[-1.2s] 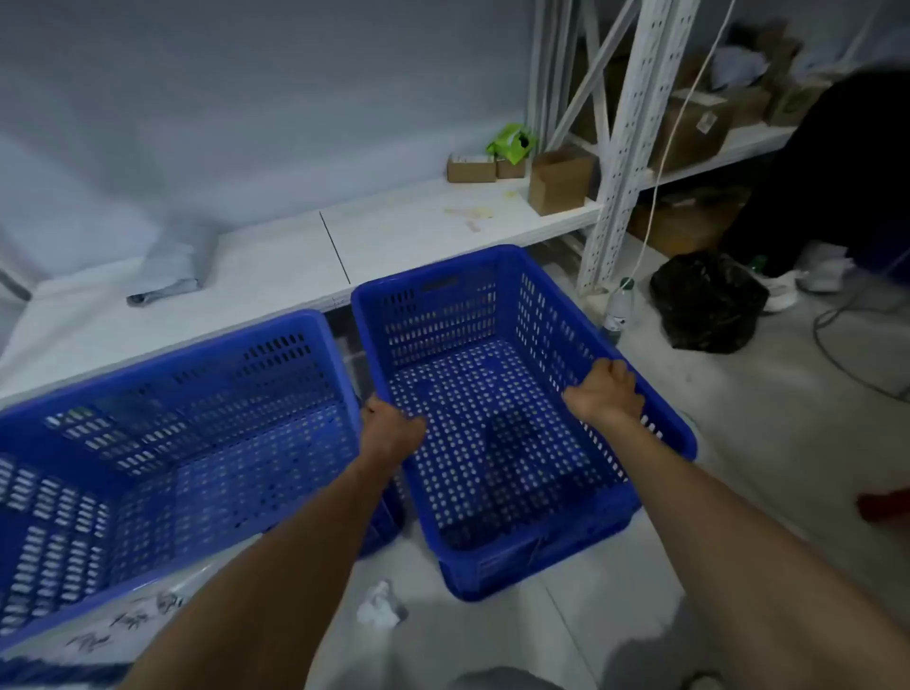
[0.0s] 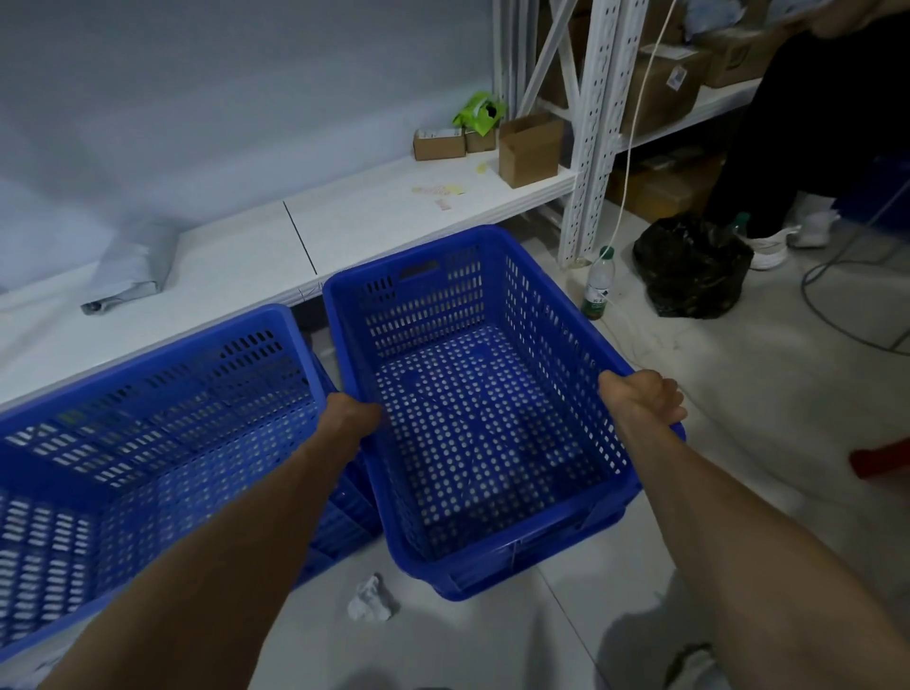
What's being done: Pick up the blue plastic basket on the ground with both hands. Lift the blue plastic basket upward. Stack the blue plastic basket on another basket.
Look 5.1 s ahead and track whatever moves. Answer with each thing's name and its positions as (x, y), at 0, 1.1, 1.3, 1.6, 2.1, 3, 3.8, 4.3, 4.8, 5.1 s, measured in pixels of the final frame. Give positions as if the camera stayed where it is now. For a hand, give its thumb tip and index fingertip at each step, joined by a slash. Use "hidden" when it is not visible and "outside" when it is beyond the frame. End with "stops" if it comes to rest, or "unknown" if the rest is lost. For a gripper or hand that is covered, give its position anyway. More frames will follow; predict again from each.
blue plastic basket: (491, 410) (498, 361) (487, 353) (459, 330) (405, 287) (152, 365) outside outside outside outside
left hand: (373, 414)/(356, 413) (350, 314)/(338, 322) (321, 280)/(313, 297) (259, 248)/(258, 260) (139, 164)/(138, 184) outside outside outside outside outside
right hand: (612, 382)/(634, 396) (672, 296)/(695, 317) (681, 267)/(706, 287) (667, 226)/(691, 250) (643, 105)/(665, 150) (304, 129)/(358, 178) (38, 252)/(89, 280) outside/(44, 239) outside outside

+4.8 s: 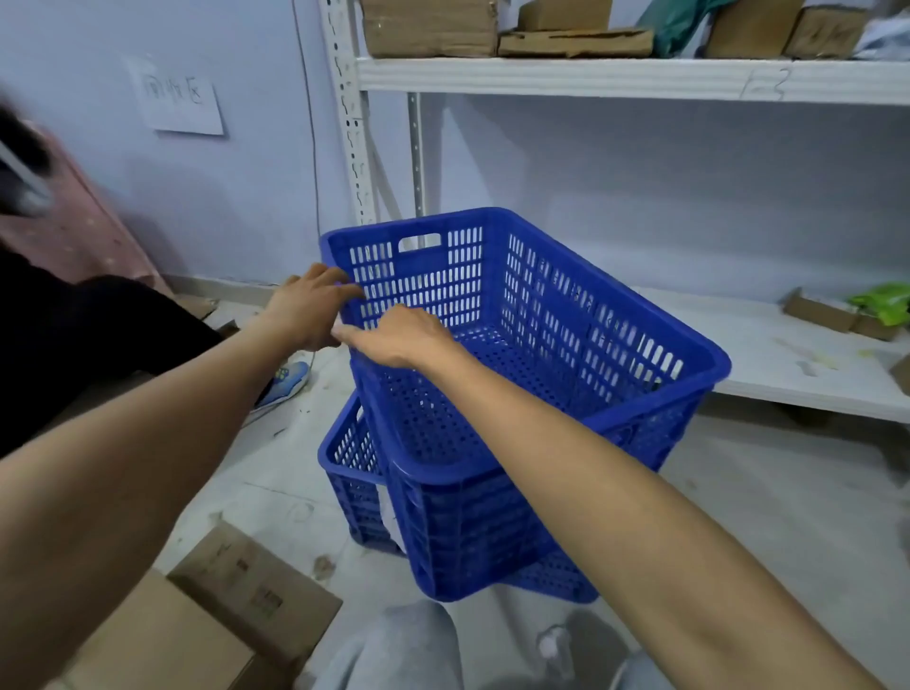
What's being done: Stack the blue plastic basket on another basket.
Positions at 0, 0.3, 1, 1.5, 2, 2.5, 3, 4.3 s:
blue plastic basket: (509, 398) (508, 393) (503, 389) (501, 389) (491, 380) (470, 372) (490, 376) (497, 374)
left hand: (338, 341)/(360, 290) (356, 345)/(365, 318) (365, 338)/(366, 317) (374, 338)/(381, 321) (391, 334)/(391, 317) (398, 348)/(394, 335) (432, 360)/(435, 364) (452, 364)/(458, 362)
right hand: (337, 328)/(394, 327) (355, 382)/(371, 343) (378, 360)/(377, 348) (410, 370)/(406, 357) (450, 373)/(441, 348) (508, 379)/(487, 377) (571, 385)/(552, 386) (589, 383)/(576, 386)

